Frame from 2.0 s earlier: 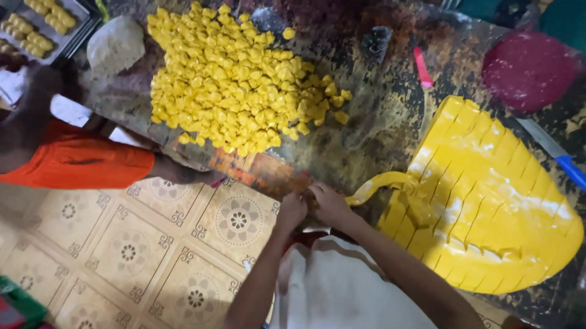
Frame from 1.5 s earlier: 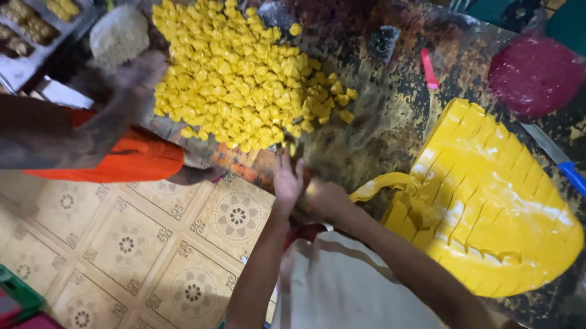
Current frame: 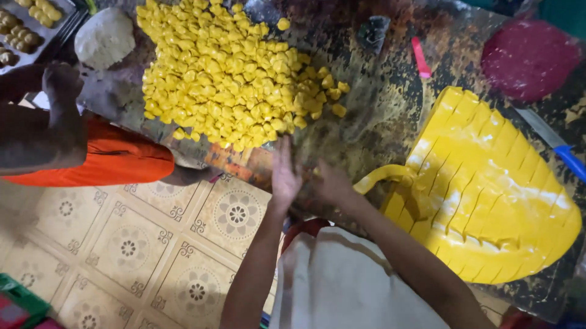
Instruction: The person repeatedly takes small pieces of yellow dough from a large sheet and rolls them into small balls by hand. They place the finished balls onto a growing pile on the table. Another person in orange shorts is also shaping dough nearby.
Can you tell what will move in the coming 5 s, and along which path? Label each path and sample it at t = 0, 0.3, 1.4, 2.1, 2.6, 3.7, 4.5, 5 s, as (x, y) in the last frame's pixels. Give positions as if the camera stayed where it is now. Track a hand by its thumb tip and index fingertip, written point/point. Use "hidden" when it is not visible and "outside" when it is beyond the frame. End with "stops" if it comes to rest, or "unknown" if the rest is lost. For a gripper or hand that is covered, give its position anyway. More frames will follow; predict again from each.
yellow dough strip: (379, 174) (375, 174) (376, 189) (376, 187) (378, 183) (372, 193) (379, 195) (336, 192)
left hand: (302, 163)/(291, 144) (319, 180)/(313, 184) (298, 156)/(281, 149) (302, 156)/(293, 156) (330, 181)/(327, 192) (319, 158)/(312, 164) (364, 195)/(360, 191) (329, 190)/(328, 184)
right hand: (296, 201)/(307, 185) (313, 205)/(320, 191) (301, 208)/(308, 201) (313, 211)/(311, 208) (330, 210)/(334, 192) (310, 218)/(315, 207) (383, 198)/(389, 187) (335, 212)/(342, 191)

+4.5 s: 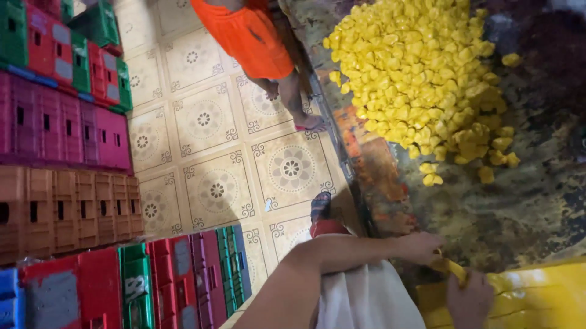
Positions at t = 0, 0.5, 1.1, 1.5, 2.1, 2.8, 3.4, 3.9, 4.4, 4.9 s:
yellow dough strip: (453, 269) (420, 230) (437, 268) (416, 234) (410, 222) (418, 234) (431, 223) (422, 235) (413, 246) hidden
left hand: (442, 256)/(439, 249) (415, 223)/(417, 218) (419, 217)/(405, 229) (430, 200)/(418, 201) (408, 229)/(411, 221) (414, 224)/(405, 231) (437, 197)/(435, 173) (407, 218)/(401, 225) (427, 190)/(435, 153) (416, 212)/(403, 219)
right hand: (454, 274)/(468, 271) (406, 244)/(426, 235) (397, 230)/(404, 221) (411, 231)/(416, 237) (401, 236)/(413, 228) (406, 238)/(418, 226) (408, 228)/(421, 224) (384, 234)/(396, 213) (421, 225)/(422, 221) (397, 227)/(403, 221)

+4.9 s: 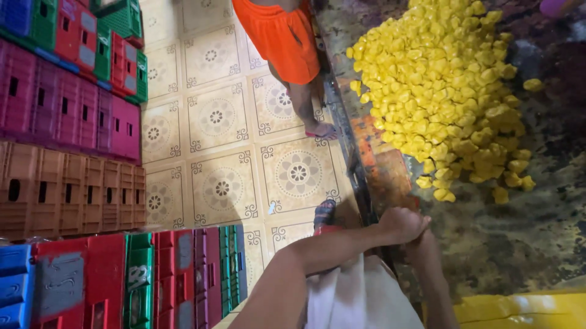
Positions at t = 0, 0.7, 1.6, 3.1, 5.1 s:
left hand: (427, 221)/(413, 227) (426, 226)/(430, 220) (410, 234)/(420, 223) (437, 214)/(439, 196) (436, 192)/(447, 184)
right hand: (406, 235)/(412, 230) (413, 236)/(426, 222) (402, 235)/(420, 222) (423, 231)/(441, 226) (440, 216)/(429, 223)

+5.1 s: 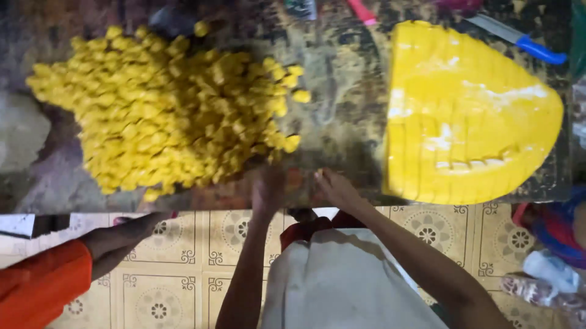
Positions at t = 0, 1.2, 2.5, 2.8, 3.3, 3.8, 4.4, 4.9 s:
long yellow dough strip: hidden (408, 67) (364, 188) (344, 181) (324, 188) (354, 199) (364, 190) (364, 173)
left hand: (286, 174)/(280, 163) (411, 31)/(409, 26) (339, 185)/(326, 167) (329, 211)/(310, 193) (298, 196)/(277, 182) (301, 219)/(303, 212) (308, 208)/(315, 214) (312, 206)/(316, 207)
right hand: (310, 177)/(315, 181) (426, 54)/(429, 29) unknown

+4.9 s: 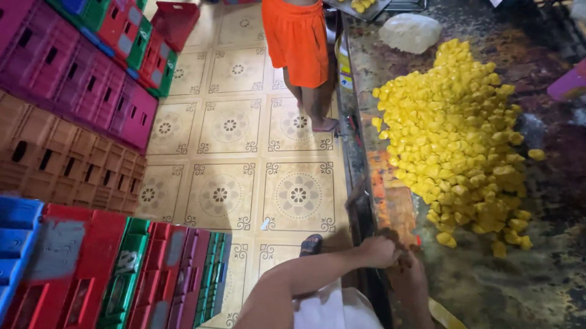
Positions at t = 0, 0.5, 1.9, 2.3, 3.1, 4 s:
long yellow dough strip: (442, 313) (450, 316) (460, 326) outside stops
left hand: (396, 257)/(392, 260) (421, 234)/(416, 228) (415, 250)/(398, 258) (406, 270)/(411, 268) (409, 270)/(407, 274) (424, 273)/(405, 278)
right hand: (391, 264)/(404, 251) (403, 262)/(404, 270) (389, 273)/(394, 274) (394, 277)/(408, 267) (400, 280)/(411, 270) (402, 283)/(407, 286)

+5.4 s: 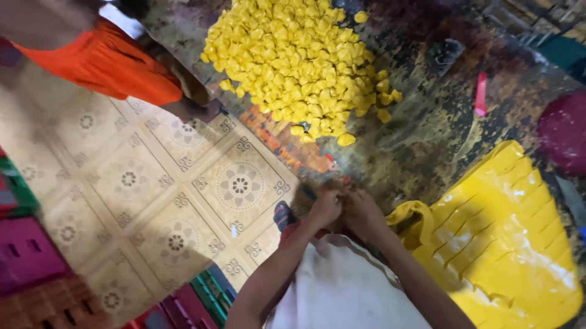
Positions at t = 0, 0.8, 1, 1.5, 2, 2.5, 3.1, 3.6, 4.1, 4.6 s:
long yellow dough strip: (412, 209) (410, 212) (412, 212) (413, 214) (401, 217) (363, 207) (383, 223) (363, 218) hidden hidden
left hand: (342, 199)/(344, 192) (342, 200)/(349, 198) (351, 198)/(353, 196) (359, 185)/(351, 196) (349, 205)/(353, 187) (360, 198)/(356, 197) (347, 179)/(339, 194) (336, 156)/(330, 145) (345, 183)/(336, 196) (346, 191)/(347, 186)
right hand: (341, 211)/(342, 193) (339, 210)/(343, 198) (352, 211)/(356, 207) (351, 209)/(358, 207) (345, 209)/(344, 187) (365, 212)/(364, 202) (331, 207)/(334, 189) (341, 192)/(349, 189) (336, 205)/(342, 198) (332, 198)/(337, 180)

